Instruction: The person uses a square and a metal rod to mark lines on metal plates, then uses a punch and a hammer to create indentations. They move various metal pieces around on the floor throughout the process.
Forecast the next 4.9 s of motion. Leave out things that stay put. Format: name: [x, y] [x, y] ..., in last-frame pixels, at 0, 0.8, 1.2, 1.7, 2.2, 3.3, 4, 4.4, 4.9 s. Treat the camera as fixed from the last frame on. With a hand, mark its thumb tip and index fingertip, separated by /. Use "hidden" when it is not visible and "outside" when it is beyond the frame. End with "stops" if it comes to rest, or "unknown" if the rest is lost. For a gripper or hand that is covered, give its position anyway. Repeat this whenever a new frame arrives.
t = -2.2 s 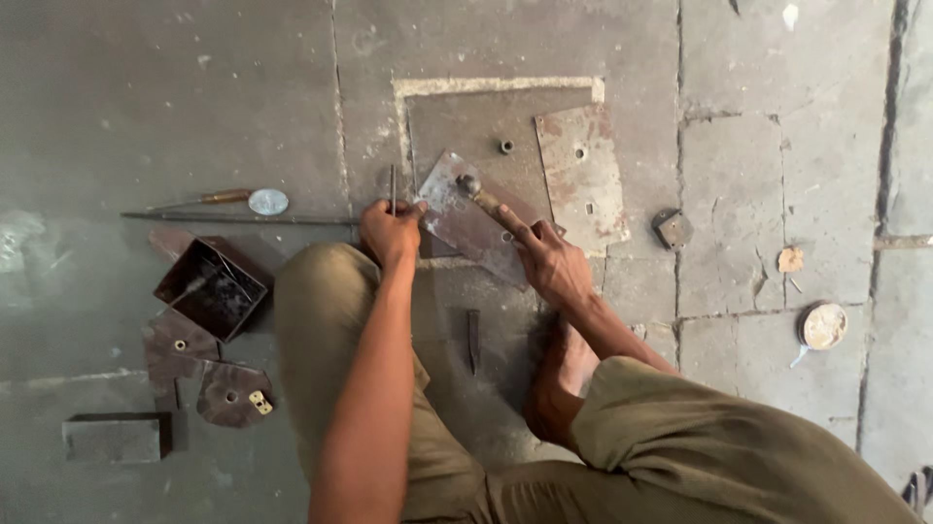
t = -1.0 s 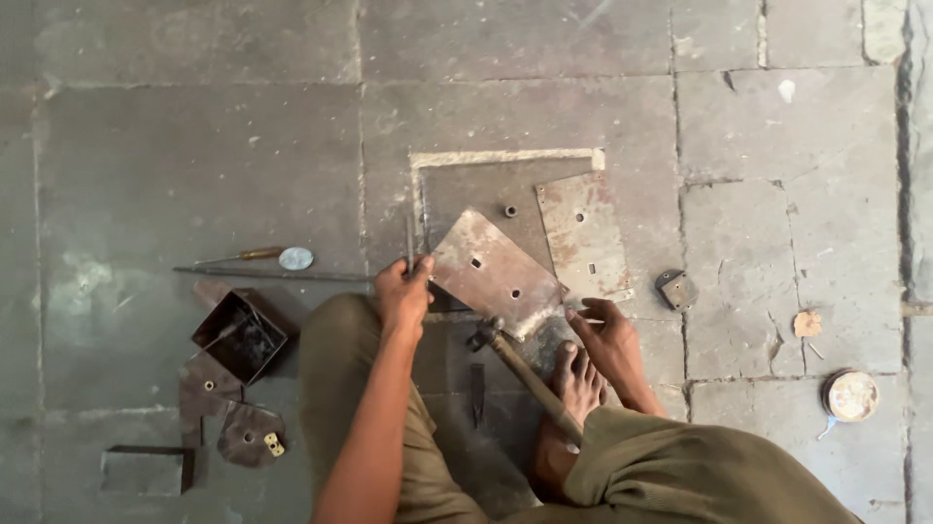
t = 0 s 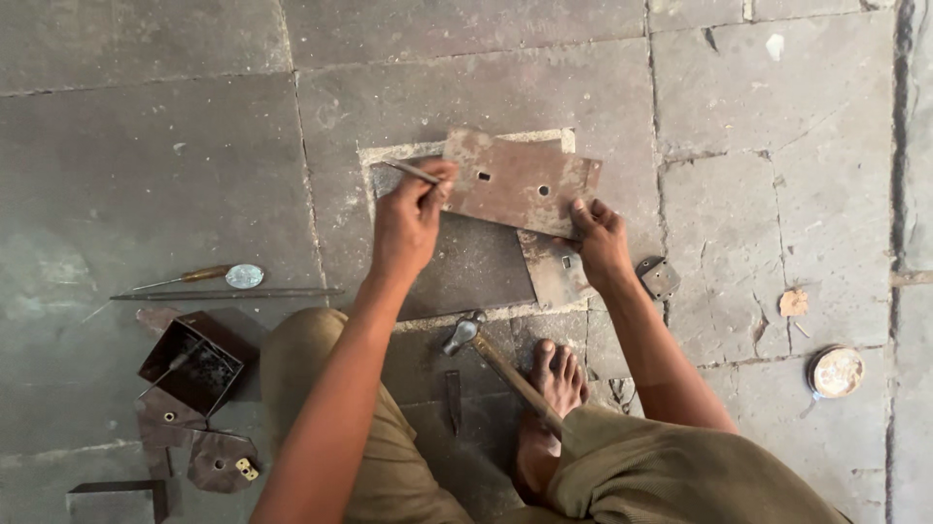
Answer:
ball-peen hammer with wooden handle: [504, 370] [490, 347] [652, 239] [833, 240] [541, 193] [591, 207] [537, 345] stops
rusty brown metal plate with holes: [519, 183] [511, 167] [514, 160] [514, 160] [514, 160] [514, 160] [516, 148] [504, 147] [511, 108]
thin steel punch: [417, 173] [467, 177] [467, 157] [468, 155] [473, 161] [468, 164] [415, 86] [401, 208] [293, 192]
left hand: [445, 178]/[449, 163] [476, 182]/[472, 174] [475, 175]/[468, 154] [474, 166]/[469, 144] [473, 171]/[474, 152] [476, 173]/[471, 163] [444, 119]/[442, 119] [423, 209]/[431, 209] [326, 179]/[341, 171]
right hand: [580, 201]/[568, 206] [511, 373]/[518, 346] [612, 260]/[622, 248] [660, 194]/[661, 216] [574, 231]/[586, 227] [593, 265]/[633, 210] [561, 140]/[564, 99] [456, 122]/[458, 68] [611, 142]/[607, 125]

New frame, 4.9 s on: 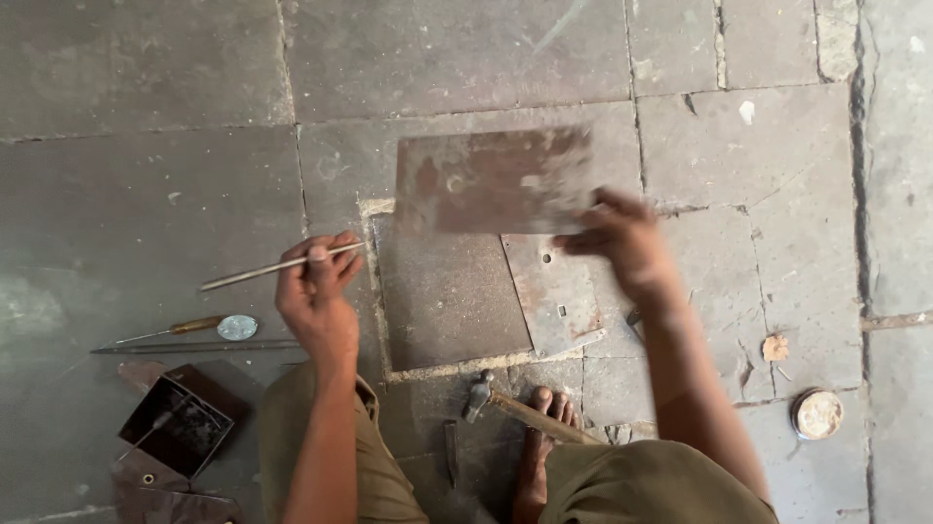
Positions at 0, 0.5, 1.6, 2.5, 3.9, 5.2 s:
ball-peen hammer with wooden handle: [528, 415] [528, 415] [528, 415] [559, 330] [502, 387] [511, 392]
rusty brown metal plate with holes: [494, 180] [479, 180] [469, 237] [460, 225] [460, 225] [456, 262]
thin steel punch: [284, 265] [476, 225] [455, 247] [472, 258] [468, 261] [417, 240]
left hand: [317, 251]/[332, 242] [478, 237]/[460, 221] [471, 257]/[469, 255] [473, 263]/[472, 247] [456, 270]/[465, 249] [439, 251]/[442, 248]
right hand: [587, 211]/[583, 194] [539, 220]/[543, 223] [508, 290]/[513, 305] [588, 358]/[594, 331] [520, 377]/[525, 374] [494, 291]/[492, 284]

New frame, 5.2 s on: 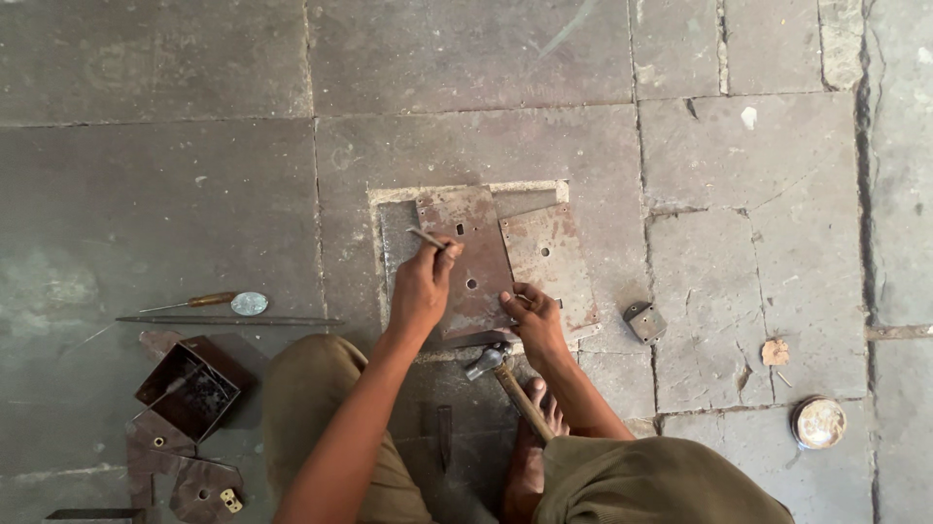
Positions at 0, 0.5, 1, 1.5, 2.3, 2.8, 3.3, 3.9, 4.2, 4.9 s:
ball-peen hammer with wooden handle: [518, 394] [518, 394] [535, 390] [720, 317] [710, 285] [517, 388] [535, 411] stops
rusty brown metal plate with holes: [466, 262] [466, 261] [468, 264] [468, 264] [468, 264] [468, 264] [479, 272] [482, 253] [484, 240] [490, 237]
thin steel punch: [432, 240] [460, 252] [461, 252] [473, 256] [474, 246] [466, 244] [49, 348] [341, 248] [463, 256] [484, 262]
left hand: [451, 249]/[454, 249] [470, 261]/[468, 262] [473, 258]/[468, 258] [479, 259]/[476, 245] [476, 263]/[473, 248] [478, 259]/[472, 259] [108, 311]/[120, 318] [380, 246]/[384, 241] [479, 264]/[479, 260] [489, 272]/[485, 273]
right hand: [502, 295]/[501, 290] [507, 306]/[509, 302] [541, 415]/[553, 411] [634, 324]/[636, 315] [638, 302]/[652, 329] [533, 410]/[541, 406] [528, 310]/[524, 302] [519, 299]/[518, 293] [524, 289]/[522, 283] [552, 414]/[561, 402]

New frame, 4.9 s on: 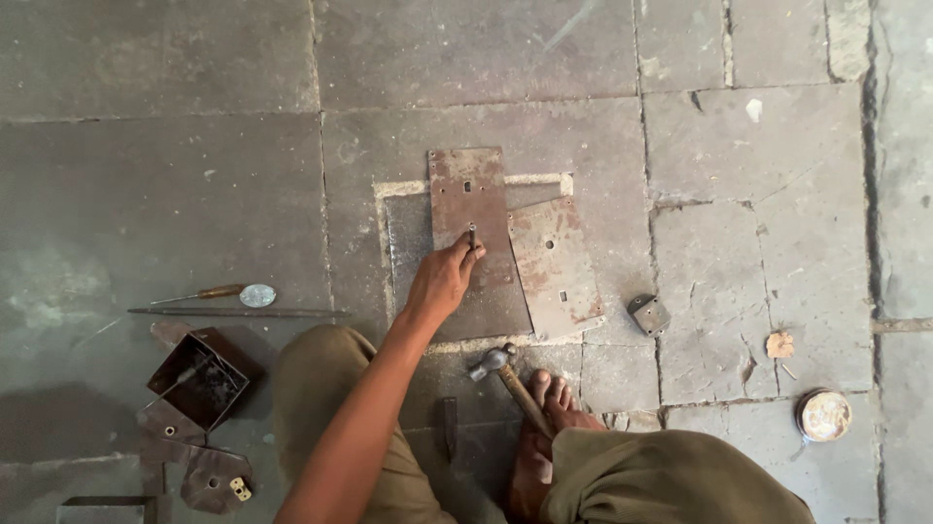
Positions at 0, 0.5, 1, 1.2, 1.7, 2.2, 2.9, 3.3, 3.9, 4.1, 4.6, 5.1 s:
ball-peen hammer with wooden handle: [520, 394] [846, 345] [665, 251] [573, 235] [547, 210] [539, 233] [556, 268] [558, 275] [541, 368] stops
rusty brown metal plate with holes: [469, 217] [469, 217] [469, 217] [481, 215] [480, 205] [482, 211] [489, 201] [489, 201] [429, 176] [417, 170] stops
pale rust-speckled metal plate with holes: [555, 269] [555, 269] [555, 269] [555, 269] [555, 269] [555, 269] [555, 269] [555, 269] [555, 269] [555, 269] [556, 255] [526, 239]
thin steel punch: [472, 242] [486, 247] [480, 238] [453, 225] [395, 226] [478, 236] [491, 241] [493, 239] [412, 205] [401, 194] [485, 228] [403, 176]
left hand: [478, 252]/[474, 253] [487, 260]/[484, 243] [489, 246]/[485, 242] [461, 233]/[465, 236] [427, 240]/[433, 251] [490, 246]/[483, 247] [491, 254]/[488, 241] [491, 248]/[488, 233] [417, 206]/[414, 212] [420, 209]/[418, 204] [481, 254]/[474, 242] [432, 183]/[436, 178]
right hand: [541, 394]/[550, 383] [719, 309]/[724, 314] [648, 307]/[679, 304] [559, 291]/[565, 275] [524, 260]/[533, 254] [518, 268]/[529, 263] [585, 292]/[600, 293] [589, 308]/[602, 307] [523, 397]/[534, 394] [543, 379]/[555, 383] [556, 294]/[586, 276] [548, 269]/[554, 254]

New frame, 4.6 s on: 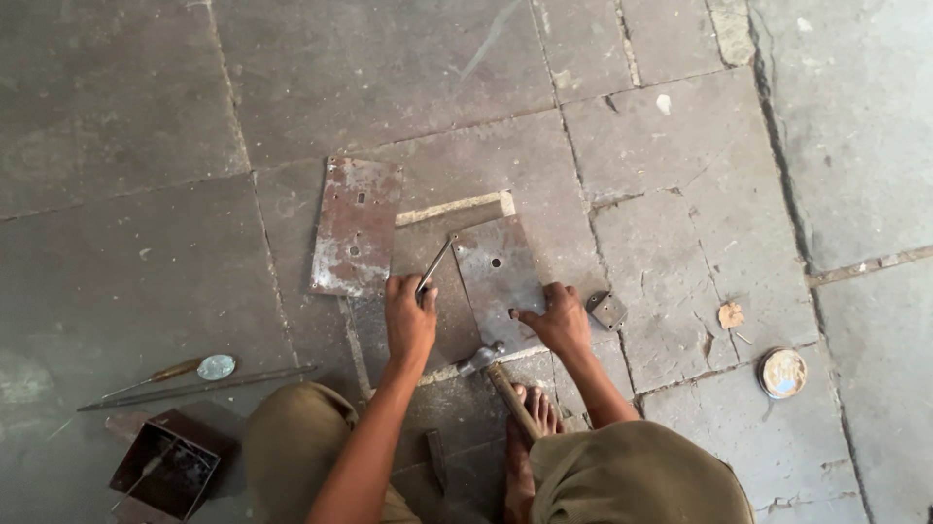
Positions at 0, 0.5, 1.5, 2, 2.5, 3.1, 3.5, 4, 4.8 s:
ball-peen hammer with wooden handle: [510, 396] [510, 396] [511, 393] [552, 402] [553, 414] stops
pale rust-speckled metal plate with holes: [503, 284] [467, 276] [444, 314] [436, 309] [454, 317] [455, 327] [459, 334] [445, 323] [474, 320]
thin steel punch: [434, 265] [336, 234] [421, 259] [339, 253] [354, 370] [289, 409] [296, 401] [378, 351] [427, 347]
left hand: [435, 291]/[426, 280] [368, 235]/[371, 229] [435, 264]/[432, 260] [380, 267]/[388, 267] [400, 358]/[397, 358] [406, 380]/[388, 390] [405, 375]/[392, 384] [432, 349]/[441, 359] [439, 347]/[451, 360]
right hand: [517, 316]/[544, 292] [501, 296]/[506, 279] [493, 394]/[515, 374] [543, 371]/[558, 360] [516, 324]/[509, 327] [516, 323]/[519, 339] [510, 324]/[521, 337] [530, 299]/[526, 276] [518, 324]/[508, 330]

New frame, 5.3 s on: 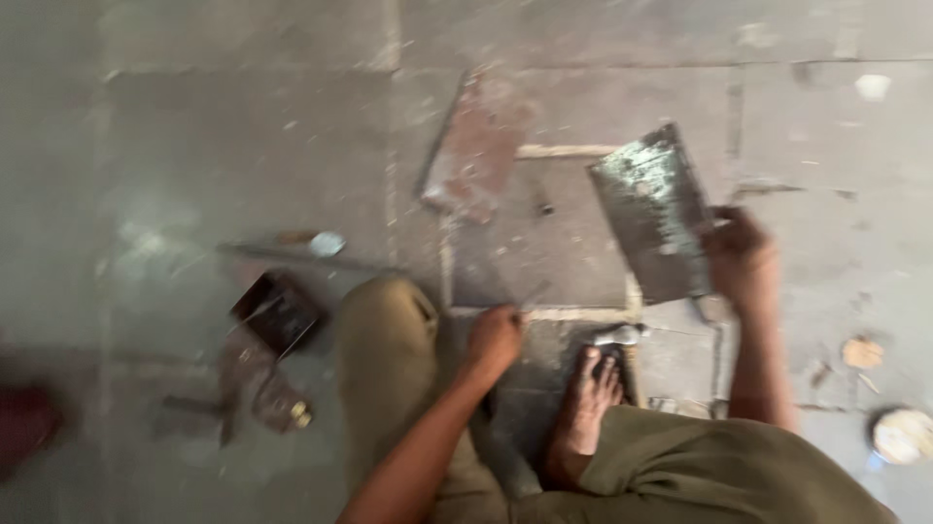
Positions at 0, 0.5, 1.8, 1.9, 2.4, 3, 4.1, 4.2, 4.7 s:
rusty brown metal plate with holes: [478, 146] [478, 146] [567, 110] [662, 183] [661, 197] [616, 196] stops
pale rust-speckled metal plate with holes: [656, 214] [651, 221] [609, 251] stops
thin steel punch: [528, 301] [517, 335] [494, 374] stops
left hand: [522, 315]/[514, 319] [510, 341]/[506, 331] [491, 163]/[488, 159] [556, 189]/[564, 176] [622, 218]/[617, 210] [545, 187]/[535, 181] [559, 213]/[538, 196] stops
right hand: [704, 230]/[708, 214] [681, 201]/[675, 188] [737, 210]/[704, 210] [787, 205]/[713, 201] [615, 283]/[623, 269] [677, 253]/[678, 247] [677, 241]/[682, 230] stops

